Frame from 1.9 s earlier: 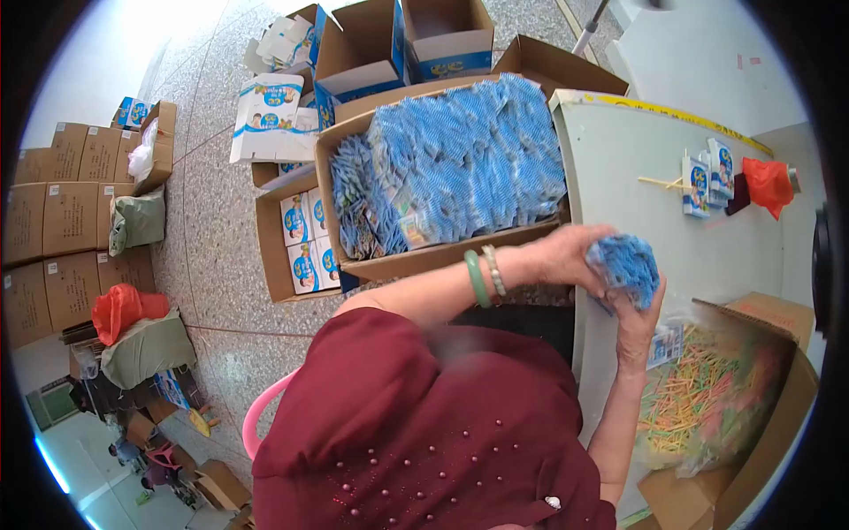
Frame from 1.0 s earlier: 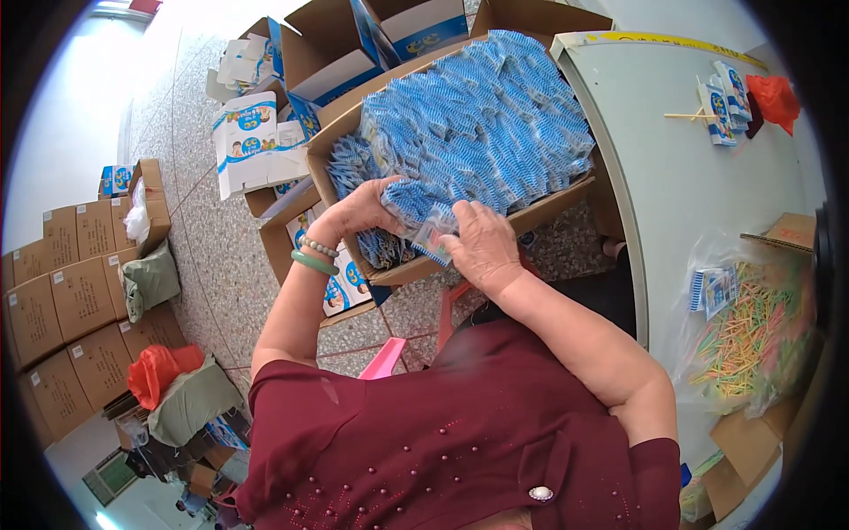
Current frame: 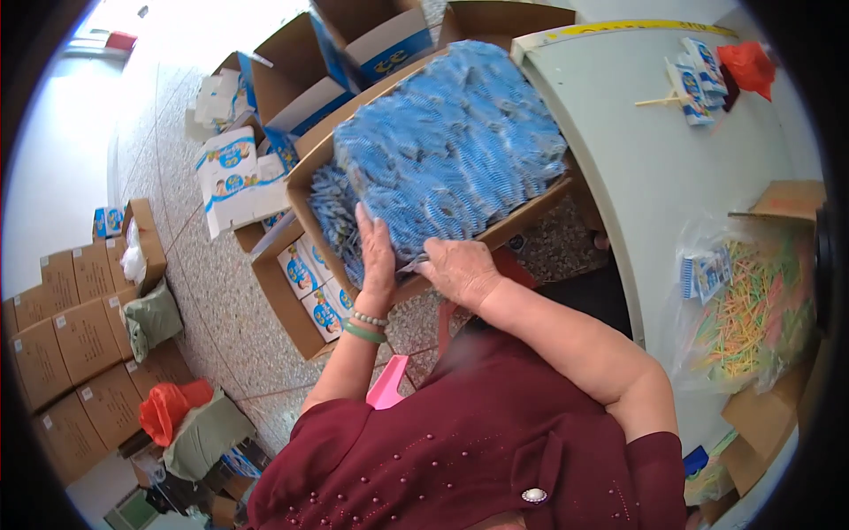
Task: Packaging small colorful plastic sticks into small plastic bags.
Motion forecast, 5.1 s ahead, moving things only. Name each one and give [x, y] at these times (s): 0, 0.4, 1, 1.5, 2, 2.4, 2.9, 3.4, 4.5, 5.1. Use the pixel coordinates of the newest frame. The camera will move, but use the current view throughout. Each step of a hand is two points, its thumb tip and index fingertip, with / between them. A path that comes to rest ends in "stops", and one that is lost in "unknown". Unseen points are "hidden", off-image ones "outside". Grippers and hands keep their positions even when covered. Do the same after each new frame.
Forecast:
bundle of blue striped packets: [403, 231] [391, 218] [388, 217] [395, 217] [388, 217] [392, 218] [390, 214] [387, 222] [397, 230] [396, 232]
left hand: [376, 221]/[364, 203] [380, 235]/[355, 212] [380, 255]/[381, 246] [414, 255]/[413, 251] [390, 258]/[387, 251] [398, 264]/[393, 263] [395, 258]/[394, 252] [359, 268]/[355, 254] [388, 274]/[386, 272] [399, 271]/[381, 252]
right hand: [421, 266]/[438, 259] [439, 258]/[442, 254] [630, 297]/[626, 297] [619, 291]/[616, 292] [610, 291]/[607, 291] [609, 290]/[609, 291] [607, 290]/[605, 289] [608, 291]/[605, 292] [427, 250]/[437, 253] [409, 278]/[409, 277]

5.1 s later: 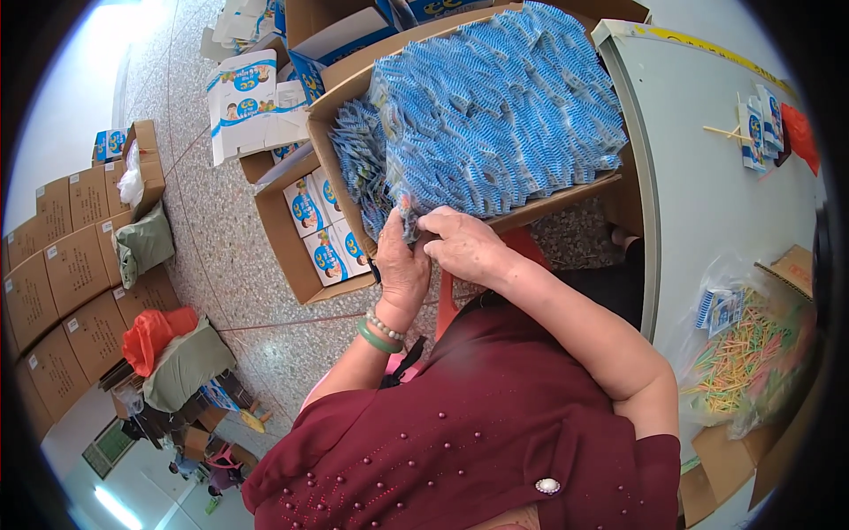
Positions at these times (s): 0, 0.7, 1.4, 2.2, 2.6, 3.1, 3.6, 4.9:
bundle of blue striped packets: [427, 188] [435, 190] [547, 205] stops
small blue and white plastic bag: [724, 310] [724, 310] [724, 310] [724, 310] [719, 291] [737, 283] [716, 343] [704, 396]
left hand: [418, 229]/[403, 205] [432, 231]/[417, 206] [417, 210]/[405, 187] [589, 211]/[580, 193] [703, 275]/[702, 257] [718, 258]/[719, 260] [703, 324]/[718, 316] [694, 367]/[701, 376]
right hand: [431, 239]/[430, 238] [524, 218]/[515, 203] [565, 240]/[559, 225] [686, 344]/[687, 334] [665, 389]/[666, 385] [708, 390]/[716, 380] [719, 364]/[724, 356] [694, 343]/[702, 341]

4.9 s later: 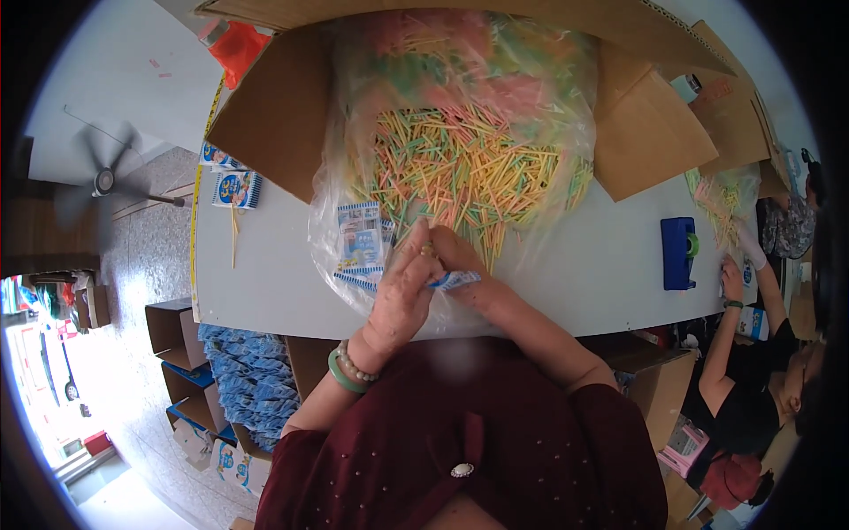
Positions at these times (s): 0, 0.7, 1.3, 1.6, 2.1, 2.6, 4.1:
small blue and white plastic bag: [451, 280] [394, 267] [426, 292] [401, 268] [399, 275] [403, 280] [415, 280]
bunch of colorful plastic sticks: hidden [444, 246] [438, 260] [428, 231] [442, 228] [459, 225] [445, 229]
left hand: [430, 280]/[437, 273] [393, 268]/[386, 264] [428, 283]/[433, 276] [407, 271]/[407, 259] [398, 262]/[404, 258] [400, 266]/[399, 270] [416, 278]/[402, 282]
right hand: [420, 264]/[425, 244] [433, 248]/[438, 231] [433, 244]/[435, 229] [431, 226]/[430, 219] [440, 227]/[441, 221] [466, 190]/[461, 189] [456, 182]/[453, 186]

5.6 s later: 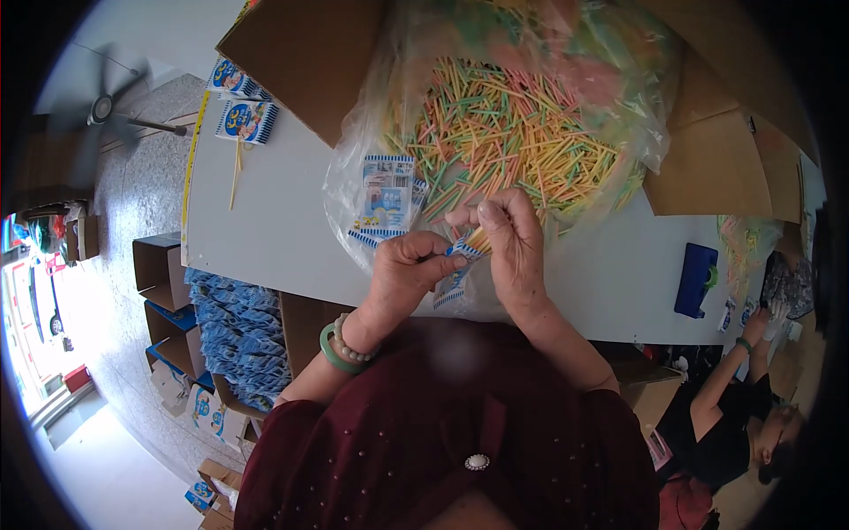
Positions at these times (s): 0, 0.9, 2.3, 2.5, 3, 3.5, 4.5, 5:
small blue and white plastic bag: [454, 270] [444, 234] [269, 231] stops
bunch of colorful plastic sticks: [476, 240] [444, 238] [267, 237] stops
left hand: [460, 261]/[449, 264] [431, 241]/[441, 218] [409, 236]/[416, 219] [456, 267]/[463, 256] [459, 284]/[461, 270] [465, 291]/[475, 272] [495, 242]/[500, 207] [422, 219]/[413, 201]
right hand: [490, 203]/[484, 212] [469, 241]/[466, 225] [521, 192]/[508, 179] [537, 187]/[522, 170] [545, 209]/[553, 197] [505, 234]/[519, 229] [476, 231]/[480, 217] [475, 238]/[486, 226]

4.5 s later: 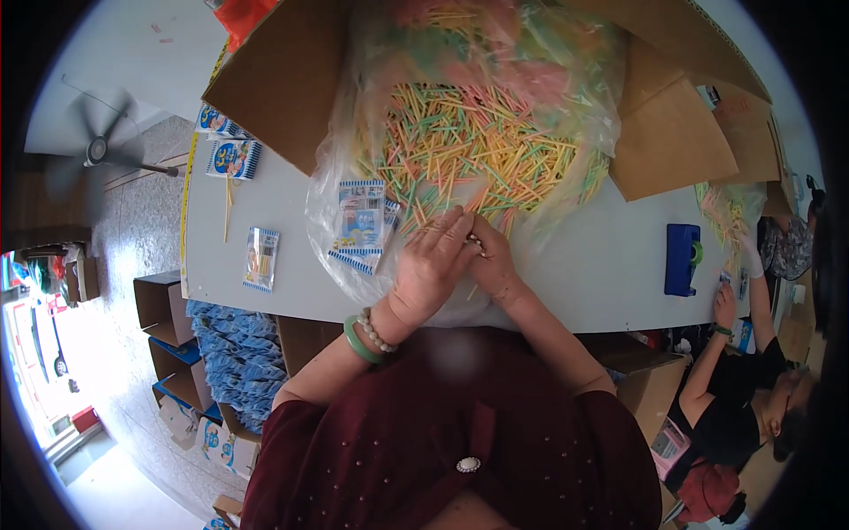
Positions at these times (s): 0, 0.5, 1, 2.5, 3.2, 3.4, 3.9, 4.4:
small blue and white plastic bag: [359, 215] [359, 215] [368, 218] [392, 254] [387, 261] [388, 266] [417, 252] [423, 257]
bunch of colorful plastic sticks: [475, 242] [481, 249] [457, 240] hidden [412, 231] [415, 231] [497, 225] [475, 239]
left hand: [470, 249]/[471, 215] [400, 234]/[390, 218] [356, 211]/[342, 206] [377, 247]/[387, 234] [372, 247]/[378, 238] [367, 251]/[377, 240] [396, 246]/[406, 229] [420, 254]/[418, 260]
right hand: [454, 242]/[456, 228] [453, 248]/[462, 235] [453, 235]/[453, 223] [427, 222]/[437, 218] [426, 237]/[427, 231] [426, 236]/[431, 233] [478, 222]/[483, 218] [475, 233]/[477, 229]

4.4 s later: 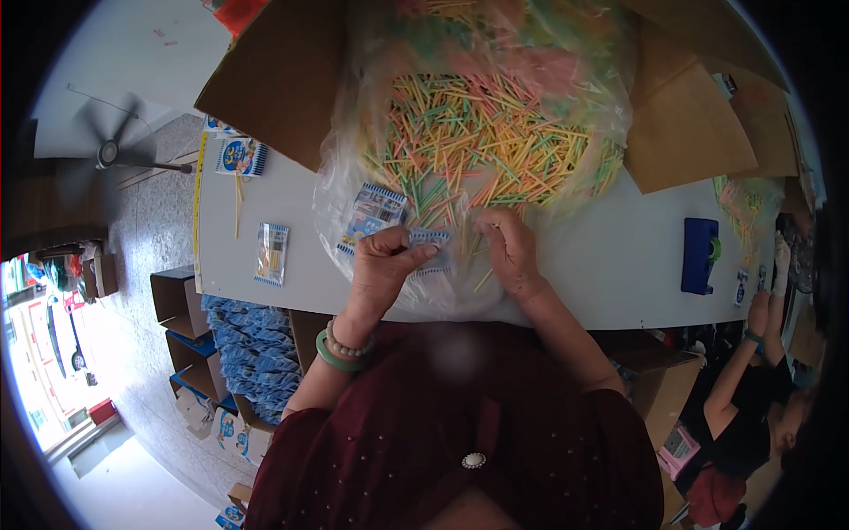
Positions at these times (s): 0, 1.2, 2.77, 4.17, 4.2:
small blue and white plastic bag: [426, 252] [452, 262] [292, 243] [299, 236] [299, 236]
bunch of colorful plastic sticks: [483, 232] [458, 232] [292, 248] [299, 241] [299, 241]
left hand: [426, 247]/[423, 254] [457, 260]/[429, 265] [281, 231]/[278, 221] [438, 255]/[441, 246] [435, 251]/[437, 241]
right hand: [483, 225]/[484, 221] [468, 207]/[466, 207] [457, 243]/[448, 237] [496, 141]/[489, 128] [492, 147]/[485, 134]

